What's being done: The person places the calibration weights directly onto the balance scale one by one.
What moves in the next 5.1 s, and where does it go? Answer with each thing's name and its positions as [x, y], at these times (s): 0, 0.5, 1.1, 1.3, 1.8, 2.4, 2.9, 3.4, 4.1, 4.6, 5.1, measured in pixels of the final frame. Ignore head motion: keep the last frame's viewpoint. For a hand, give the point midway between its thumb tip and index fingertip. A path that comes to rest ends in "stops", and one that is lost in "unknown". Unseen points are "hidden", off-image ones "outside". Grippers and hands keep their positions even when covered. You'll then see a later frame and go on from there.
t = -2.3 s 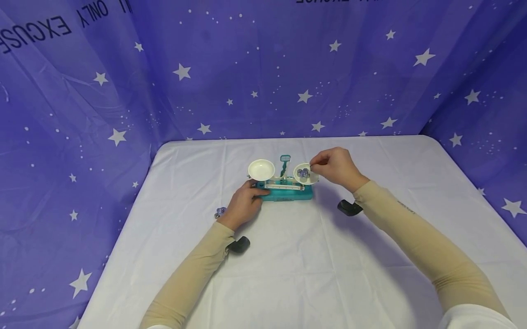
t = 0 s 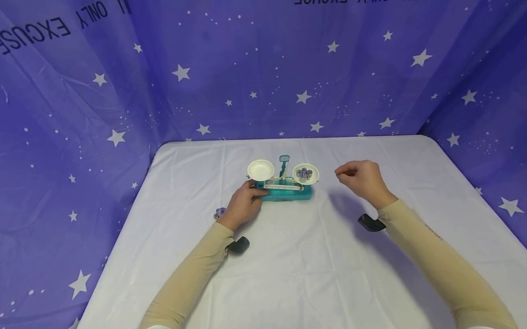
right hand: [337, 175] [325, 185] [309, 195] [306, 197] [302, 196] stops

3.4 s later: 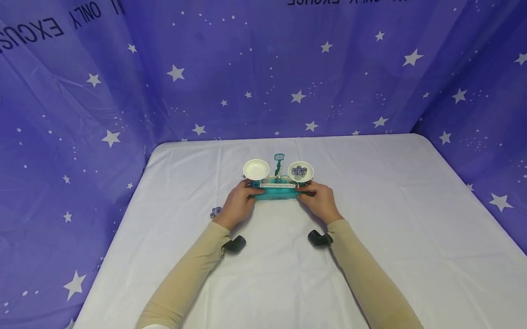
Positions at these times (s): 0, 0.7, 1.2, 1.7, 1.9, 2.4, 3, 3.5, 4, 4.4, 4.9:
small metal calibration weight: [212, 216] [212, 216] [212, 216] [212, 216] [212, 216] [212, 216] [210, 216] [211, 215] [212, 199] [224, 181] [235, 170]
left hand: [257, 194] [247, 195] [208, 199] [205, 210] [206, 213] [209, 214] [206, 213] [205, 212] [206, 197] [218, 178] [231, 165]

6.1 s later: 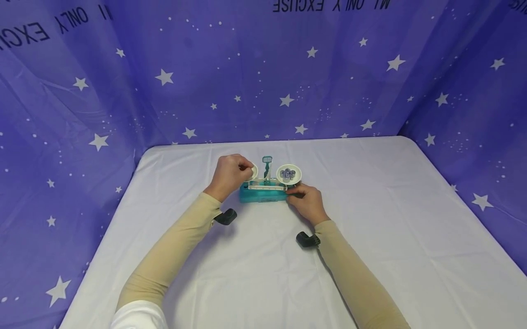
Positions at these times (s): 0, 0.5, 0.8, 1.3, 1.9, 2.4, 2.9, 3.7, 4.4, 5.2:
tiny metal calibration weight: [202, 213] [202, 213] [202, 213] [202, 213] [202, 213] [202, 213] [202, 212] [202, 212] [201, 206] [218, 177]
left hand: [249, 169] [251, 169] [246, 166] [212, 175] [191, 199] [198, 210] [200, 211] [199, 212] [196, 206] [215, 175]

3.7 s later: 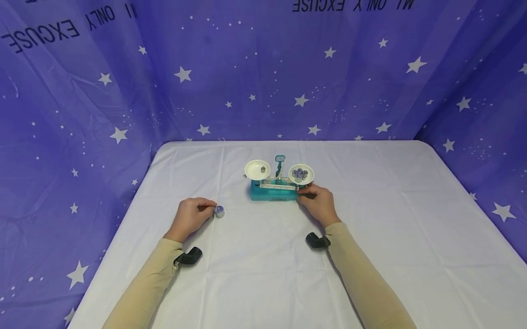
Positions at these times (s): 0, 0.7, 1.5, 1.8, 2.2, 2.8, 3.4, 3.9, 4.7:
tiny metal calibration weight: [215, 208] [214, 202] [232, 174] [246, 164] [260, 163] stops
left hand: [212, 208] [209, 202] [229, 172] [243, 162] [256, 161] [260, 163] [260, 162] [238, 159] [220, 185]

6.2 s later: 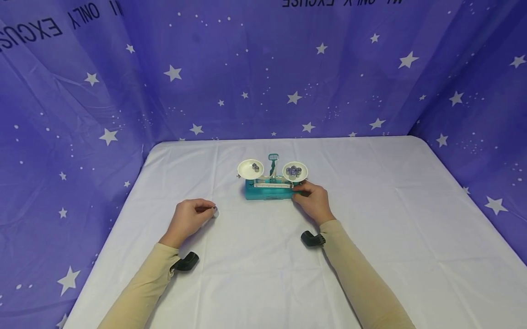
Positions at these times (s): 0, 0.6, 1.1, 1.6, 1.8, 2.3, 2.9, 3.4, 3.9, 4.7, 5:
large metal calibration weight: [214, 212] [215, 213] [215, 213] [215, 213] [215, 213] [213, 209] [214, 205] [215, 198] [221, 185] [243, 170] [249, 171]
left hand: [212, 210] [212, 210] [212, 210] [212, 209] [211, 209] [209, 204] [212, 200] [213, 193] [219, 179] [242, 159] [249, 161]

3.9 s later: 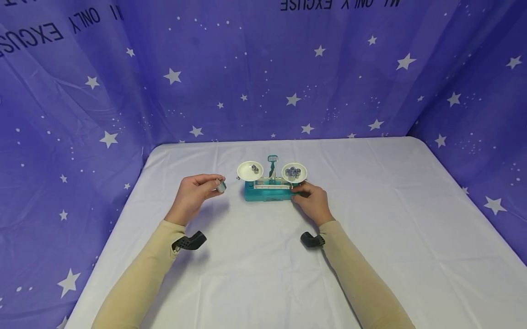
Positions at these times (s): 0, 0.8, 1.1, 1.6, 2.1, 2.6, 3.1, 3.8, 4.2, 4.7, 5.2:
large metal calibration weight: [221, 186] [243, 171] [248, 172] [252, 172] [253, 172] [253, 171] [252, 171] [251, 171] stops
left hand: [219, 181] [241, 161] [248, 162] [251, 165] [252, 166] [253, 166] [250, 166] [249, 167] [246, 168] [244, 168] [236, 169]

